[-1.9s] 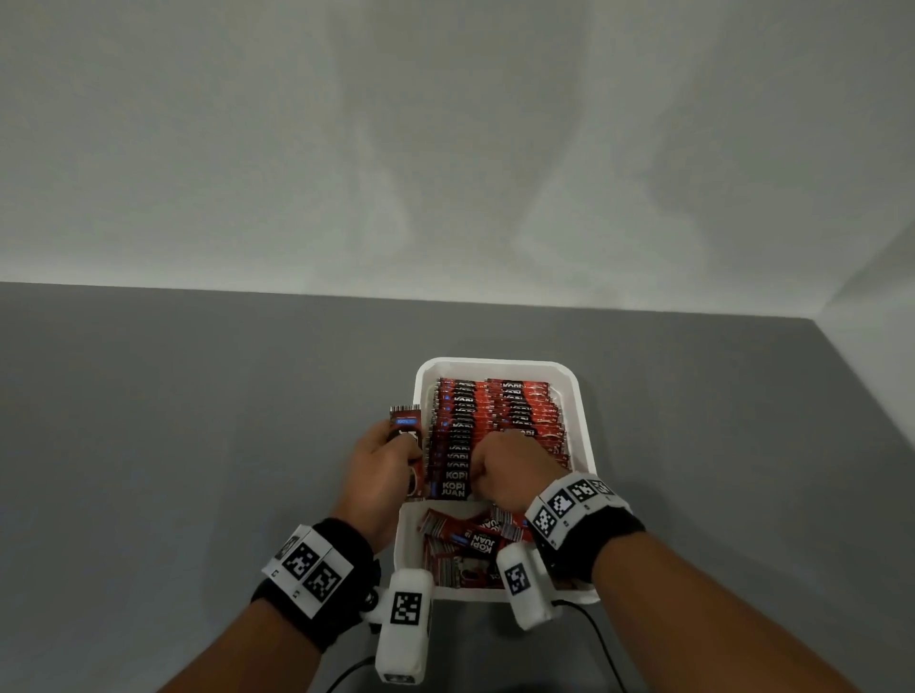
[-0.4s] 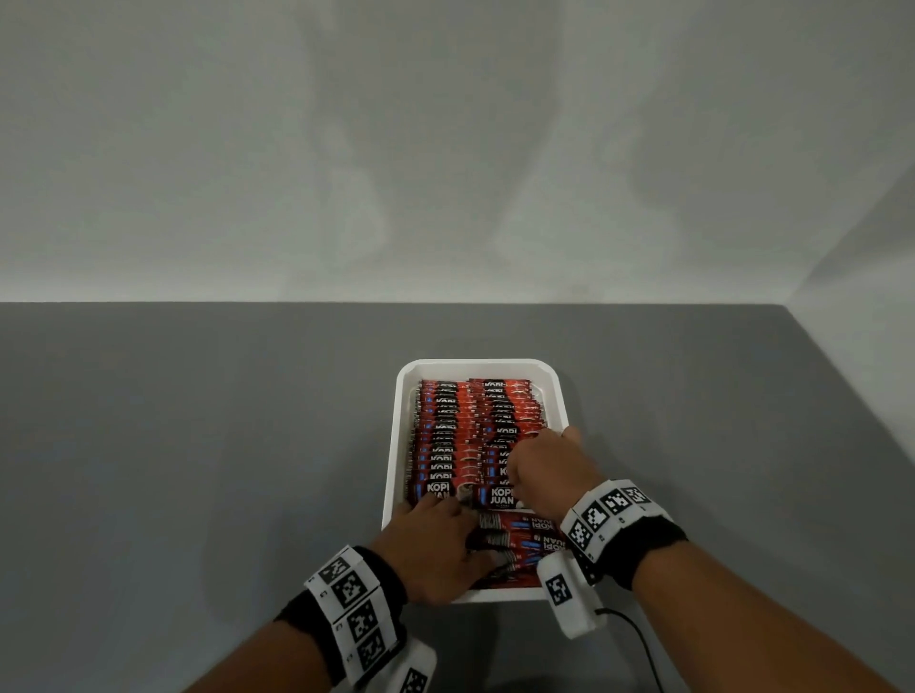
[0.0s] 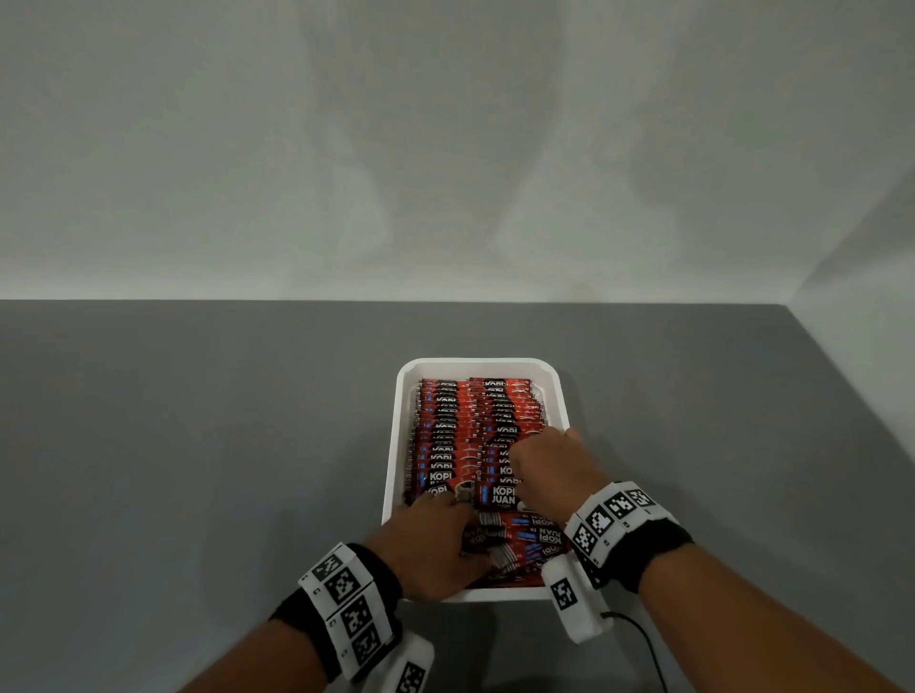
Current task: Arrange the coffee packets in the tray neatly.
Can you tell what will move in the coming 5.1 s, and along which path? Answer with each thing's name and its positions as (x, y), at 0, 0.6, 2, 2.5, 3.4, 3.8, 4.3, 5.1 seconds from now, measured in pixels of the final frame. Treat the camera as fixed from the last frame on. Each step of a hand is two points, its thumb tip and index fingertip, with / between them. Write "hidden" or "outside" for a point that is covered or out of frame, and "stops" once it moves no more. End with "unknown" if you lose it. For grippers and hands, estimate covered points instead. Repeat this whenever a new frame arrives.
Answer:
bunch of red coffee packets: (503, 537) (489, 545) (483, 469) (467, 477) (469, 540) (470, 544) (467, 545) (459, 443)
left hand: (501, 558)/(485, 530) (477, 564)/(479, 529) (489, 457)/(502, 449) (495, 454)/(508, 441) (455, 621)/(476, 535) (463, 612)/(481, 535) (472, 617)/(477, 549) (490, 450)/(497, 433)
right hand: (526, 471)/(525, 478) (511, 550)/(511, 534) (493, 474)/(485, 442) (453, 543)/(447, 397) (499, 616)/(485, 541) (506, 608)/(486, 536) (497, 617)/(481, 543) (482, 440)/(479, 426)

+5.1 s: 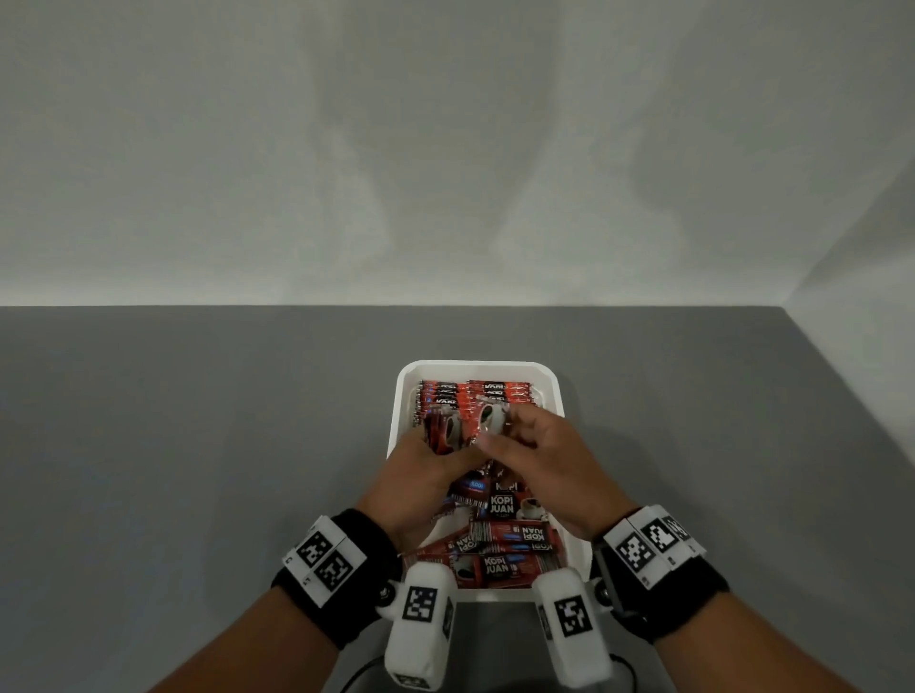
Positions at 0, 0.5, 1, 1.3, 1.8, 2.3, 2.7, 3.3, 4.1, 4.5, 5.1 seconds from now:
bunch of red coffee packets: (457, 443) (417, 411) (403, 428) (425, 453) (466, 499) (466, 508) (468, 505) (453, 438) (457, 443) (434, 437) (442, 470)
red Kopi Juan coffee packet: (488, 440) (479, 437) (455, 503) (447, 508) hidden hidden hidden hidden hidden hidden hidden
red Kopi Juan coffee packet: hidden hidden hidden hidden hidden hidden hidden hidden (481, 490) (490, 461) (502, 502)
left hand: (488, 449)/(496, 433) (462, 437)/(452, 424) (420, 444)/(428, 443) (424, 470)/(434, 469) (457, 548)/(473, 519) (455, 552)/(467, 509) (460, 545)/(473, 499) (472, 455)/(489, 437) (494, 469)/(496, 442) (467, 475)/(457, 454) (446, 485)/(457, 487)
right hand: (480, 440)/(477, 426) (503, 439)/(509, 425) (474, 493)/(464, 490) (468, 491)/(457, 498) (514, 522)/(511, 531) (488, 538)/(498, 510) (486, 534)/(501, 512) (480, 474)/(483, 450) (493, 438)/(489, 431) (521, 450)/(519, 429) (526, 485)/(505, 485)

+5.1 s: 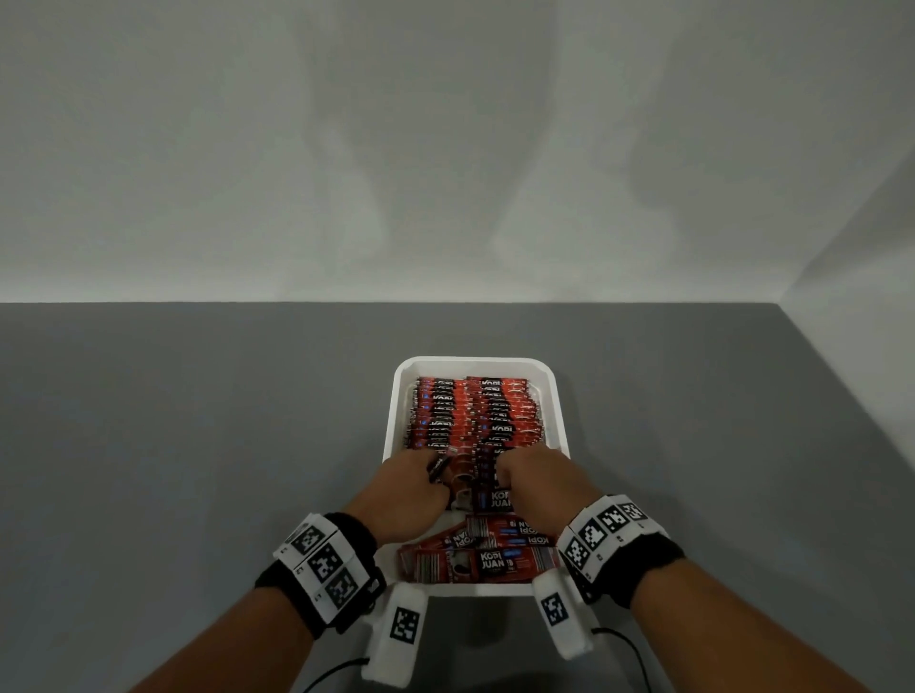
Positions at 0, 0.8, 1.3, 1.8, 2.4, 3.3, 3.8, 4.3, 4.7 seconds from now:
bunch of red coffee packets: (439, 469) (431, 430) (420, 435) (391, 429) (402, 447) hidden hidden hidden hidden
red Kopi Juan coffee packet: hidden (460, 450) (470, 452) (455, 491) hidden hidden hidden hidden hidden
left hand: (443, 484)/(454, 485) (465, 450)/(469, 431) (458, 458)/(449, 444) (400, 451)/(419, 450) (419, 471)/(423, 454) (466, 533)/(449, 543) (495, 579)/(493, 551) (495, 590)/(490, 560) (495, 587)/(483, 564)
right hand: (523, 483)/(503, 483) (474, 474)/(473, 445) (492, 438)/(490, 406) (481, 482)/(466, 480) (471, 489)/(464, 495) (501, 483)/(500, 491) (516, 480)/(510, 486) (513, 542)/(509, 546) (494, 571)/(511, 568)

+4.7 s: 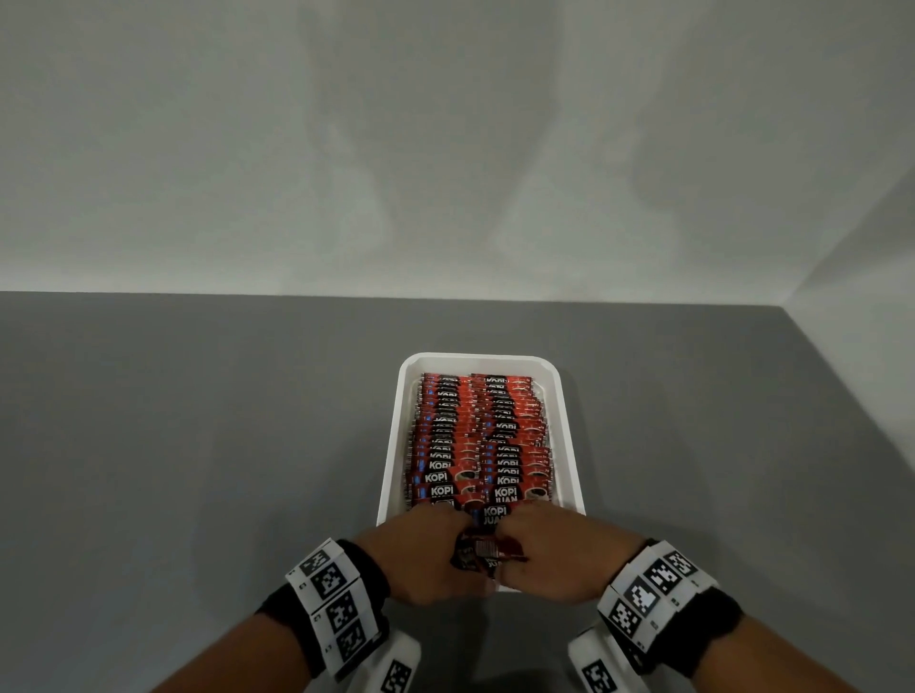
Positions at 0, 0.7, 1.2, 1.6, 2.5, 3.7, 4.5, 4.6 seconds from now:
bunch of red coffee packets: (486, 550) (487, 550) (490, 523) (489, 436) (471, 468) (419, 397) (451, 414) (450, 410)
red Kopi Juan coffee packet: hidden hidden hidden hidden hidden (484, 417) (528, 391) (537, 386)
left hand: (495, 582)/(483, 559) (487, 575)/(478, 561) (461, 524)/(478, 511) (494, 425)/(503, 422) (495, 445)/(506, 431) (462, 416)/(452, 405) (480, 417)/(488, 403) (486, 420)/(490, 403)
right hand: (494, 566)/(511, 563) (505, 568)/(492, 553) (509, 536)/(502, 530) (497, 445)/(484, 416) (454, 516)/(441, 379) (505, 424)/(513, 388) (495, 396)/(486, 394) (496, 396)/(492, 388)

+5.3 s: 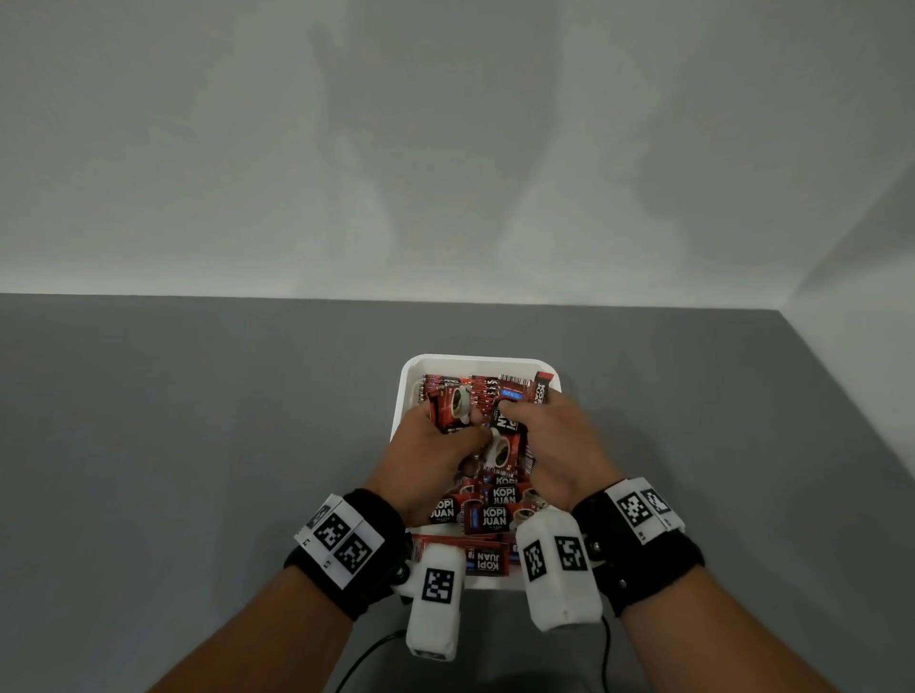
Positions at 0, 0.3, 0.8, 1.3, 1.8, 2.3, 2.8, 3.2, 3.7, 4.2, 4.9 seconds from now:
bunch of red coffee packets: (465, 412) (477, 415) (441, 401) (467, 429) (550, 397) (484, 425) (556, 391) (514, 399) (515, 394) (490, 405) (484, 426)
red Kopi Juan coffee packet: (542, 390) (549, 387) (561, 382) hidden hidden hidden hidden hidden hidden hidden hidden
left hand: (484, 431)/(492, 427) (499, 440)/(503, 428) (475, 426)/(478, 422) (471, 430)/(486, 424) (459, 428)/(458, 419) (472, 426)/(484, 428) (460, 437)/(459, 416) (461, 425)/(455, 414) (506, 443)/(504, 425) (508, 419)/(485, 430) (499, 395)/(506, 403)
right hand: (500, 406)/(484, 391) (491, 395)/(473, 393) (508, 398)/(511, 403) (480, 440)/(476, 432) (498, 418)/(514, 399) (475, 440)/(471, 436) (508, 409)/(519, 396) (486, 418)/(500, 408) (484, 390)/(481, 401) (478, 394)/(489, 367) (465, 513)/(477, 343)

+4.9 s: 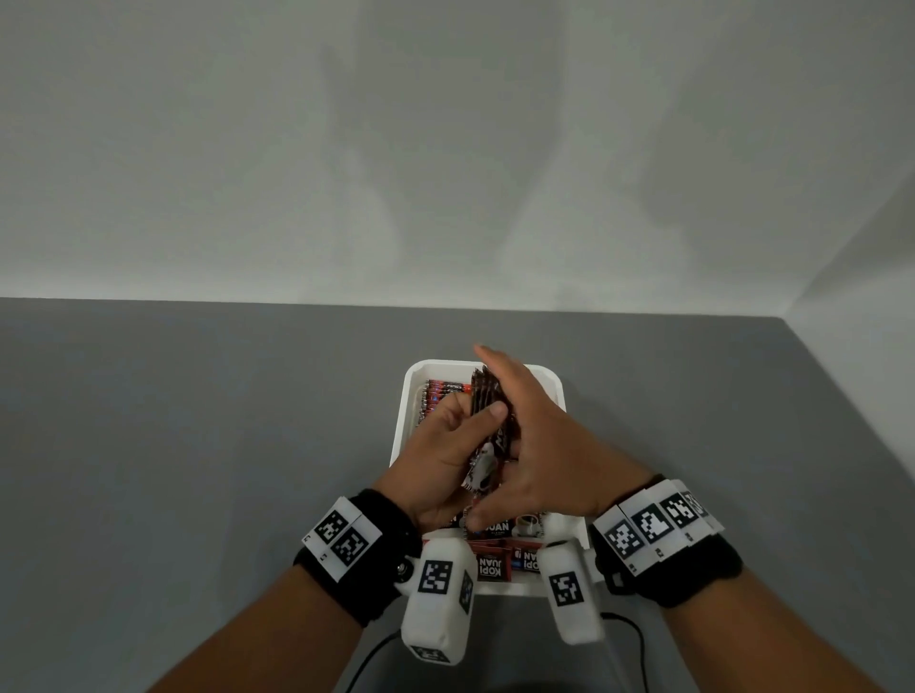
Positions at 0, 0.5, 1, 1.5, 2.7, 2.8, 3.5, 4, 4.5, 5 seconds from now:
bunch of red coffee packets: (486, 433) (484, 434) (394, 416) (450, 513) (471, 519) (470, 518) (444, 439) (428, 445) hidden hidden
red Kopi Juan coffee packet: hidden hidden (475, 427) (463, 508) hidden hidden hidden hidden hidden hidden
red Kopi Juan coffee packet: hidden hidden hidden hidden hidden hidden hidden (483, 468) (502, 513) (501, 514)
left hand: (501, 403)/(509, 410) (496, 435)/(518, 408) (438, 428)/(435, 426) (436, 540)/(448, 531) (452, 563)/(464, 520) (461, 556)/(465, 521) (472, 436)/(474, 423) (467, 453)/(470, 445) (462, 550)/(467, 524) (453, 563)/(463, 526)
right hand: (467, 520)/(480, 351) (460, 504)/(469, 358) (492, 444)/(488, 434) (473, 512)/(459, 510) (487, 542)/(499, 524) (489, 541)/(495, 522) (489, 465)/(489, 445) (489, 477)/(487, 468) (523, 498)/(511, 501) (500, 541)/(502, 540)

